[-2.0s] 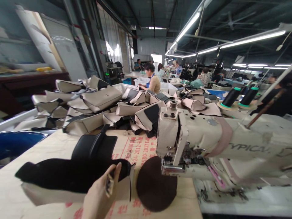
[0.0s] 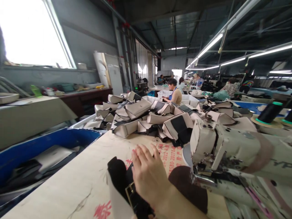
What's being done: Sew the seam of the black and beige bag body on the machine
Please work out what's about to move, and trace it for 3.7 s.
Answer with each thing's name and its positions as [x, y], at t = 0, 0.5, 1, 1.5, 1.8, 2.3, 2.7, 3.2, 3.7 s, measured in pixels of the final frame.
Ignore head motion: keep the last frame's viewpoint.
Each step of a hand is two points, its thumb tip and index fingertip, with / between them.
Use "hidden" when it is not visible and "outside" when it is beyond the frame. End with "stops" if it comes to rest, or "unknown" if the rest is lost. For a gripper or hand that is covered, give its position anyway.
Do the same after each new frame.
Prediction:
black and beige bag body: [125, 192] [124, 205] [196, 212] [199, 214] outside outside outside outside outside
right hand: [135, 165]/[132, 149] [150, 195]/[145, 191] outside/[205, 196] [216, 211]/[201, 196] outside outside [220, 218]/[211, 210] [217, 213]/[210, 210] [216, 207]/[209, 205]

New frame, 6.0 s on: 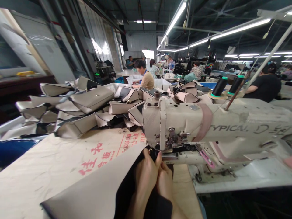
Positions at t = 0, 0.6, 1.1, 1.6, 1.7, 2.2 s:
right hand: [157, 162]/[151, 161] [157, 159]/[153, 165] [157, 158]/[152, 163] [164, 162]/[161, 170] [197, 163]/[196, 158] [239, 179]/[242, 167]

